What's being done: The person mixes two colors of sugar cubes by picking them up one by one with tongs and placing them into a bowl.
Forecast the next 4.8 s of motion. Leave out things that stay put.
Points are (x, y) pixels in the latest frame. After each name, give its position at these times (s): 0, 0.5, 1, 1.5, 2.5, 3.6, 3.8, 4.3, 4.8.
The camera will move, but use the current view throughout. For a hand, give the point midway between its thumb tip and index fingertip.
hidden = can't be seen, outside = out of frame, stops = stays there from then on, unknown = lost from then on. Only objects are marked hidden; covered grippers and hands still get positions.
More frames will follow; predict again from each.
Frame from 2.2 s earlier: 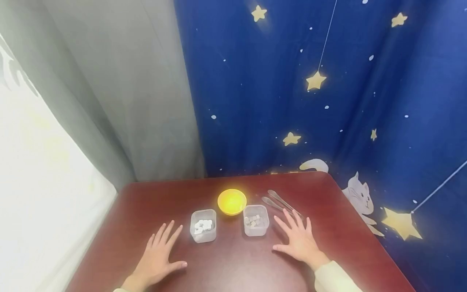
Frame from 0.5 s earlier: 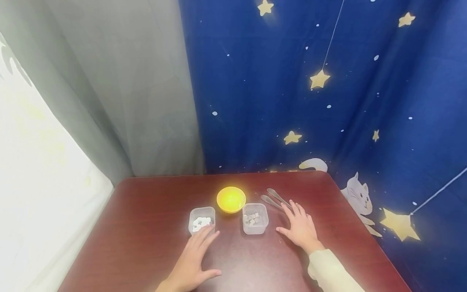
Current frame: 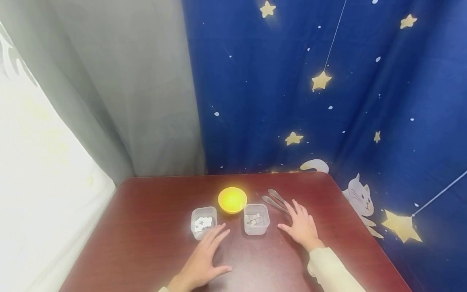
left hand: (226, 251) (230, 250) (236, 244) (236, 235) (241, 226) (249, 219) stops
right hand: (278, 215) (282, 213) (285, 212) (285, 211) (287, 211) (284, 210) (284, 209) (285, 207) (286, 205)

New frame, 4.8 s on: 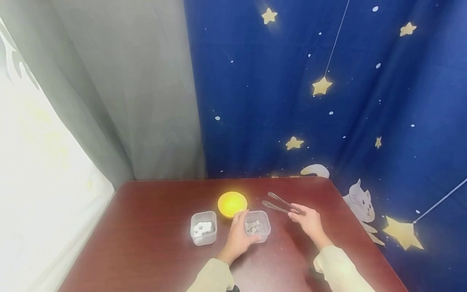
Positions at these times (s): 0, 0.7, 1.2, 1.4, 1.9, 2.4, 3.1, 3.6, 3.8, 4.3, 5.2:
metal tongs: (283, 205) (280, 209) (276, 217) (274, 221) (272, 218) (270, 219) (268, 221) (267, 222) (268, 222) (270, 220) (275, 211)
right hand: (286, 210) (285, 211) (281, 220) (279, 221) (278, 219) (275, 219) (269, 220) (268, 221) (268, 222) (272, 220) (280, 213)

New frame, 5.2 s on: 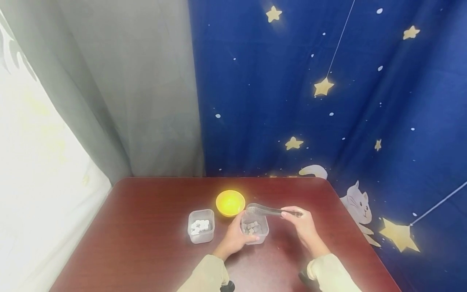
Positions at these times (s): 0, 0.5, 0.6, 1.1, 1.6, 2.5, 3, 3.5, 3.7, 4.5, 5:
metal tongs: (274, 211) (267, 201) (266, 199) (264, 193) (266, 202) (272, 216) (267, 219) (265, 221) (265, 221) (268, 220) (270, 221)
brown sugar cube: (250, 210) (243, 198) (243, 196) (240, 191) (231, 210) stops
right hand: (278, 212) (272, 203) (271, 201) (269, 196) (272, 203) (277, 216) (271, 219) (266, 220) (266, 221) (271, 221) (277, 222)

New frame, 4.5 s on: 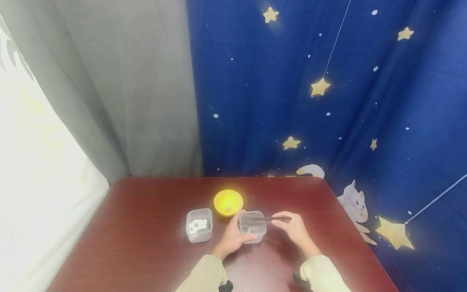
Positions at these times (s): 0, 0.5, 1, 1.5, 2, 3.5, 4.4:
metal tongs: (266, 219) (268, 220) (274, 214) (271, 202) (266, 193) (270, 217) (266, 218)
brown sugar cube: hidden hidden (250, 211) (247, 200) (240, 190) (225, 206) (225, 206)
right hand: (269, 220) (274, 221) (280, 216) (277, 205) (271, 195) (275, 218) (269, 218)

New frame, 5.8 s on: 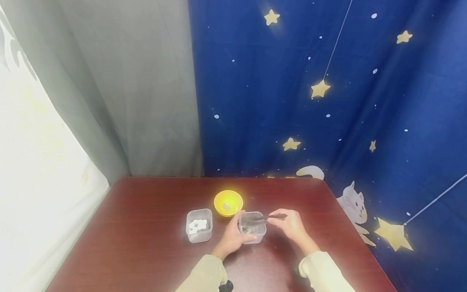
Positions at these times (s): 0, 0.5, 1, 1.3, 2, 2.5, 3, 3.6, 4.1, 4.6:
metal tongs: (263, 218) (268, 218) (273, 209) (269, 203) (264, 187) (264, 192) (268, 201) (271, 208) (266, 214) (263, 218)
brown sugar cube: hidden hidden (249, 209) (245, 203) (240, 184) (225, 210) stops
right hand: (265, 219) (272, 218) (277, 211) (274, 205) (269, 190) (270, 195) (273, 202) (275, 209) (268, 213) (265, 214)

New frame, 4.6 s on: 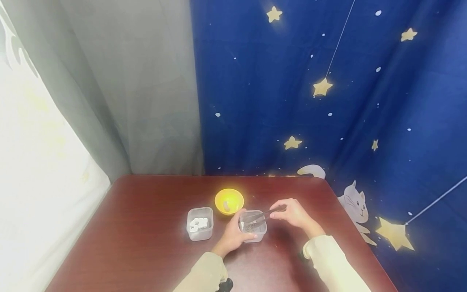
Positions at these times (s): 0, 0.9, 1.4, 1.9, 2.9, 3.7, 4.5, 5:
metal tongs: (263, 217) (265, 218) (267, 218) (266, 219) (268, 218) (269, 200) (263, 188) (268, 199)
brown sugar cube: hidden hidden hidden hidden hidden (245, 198) (235, 203) (229, 206)
right hand: (266, 213) (266, 217) (269, 218) (268, 218) (271, 219) (275, 202) (268, 191) (273, 202)

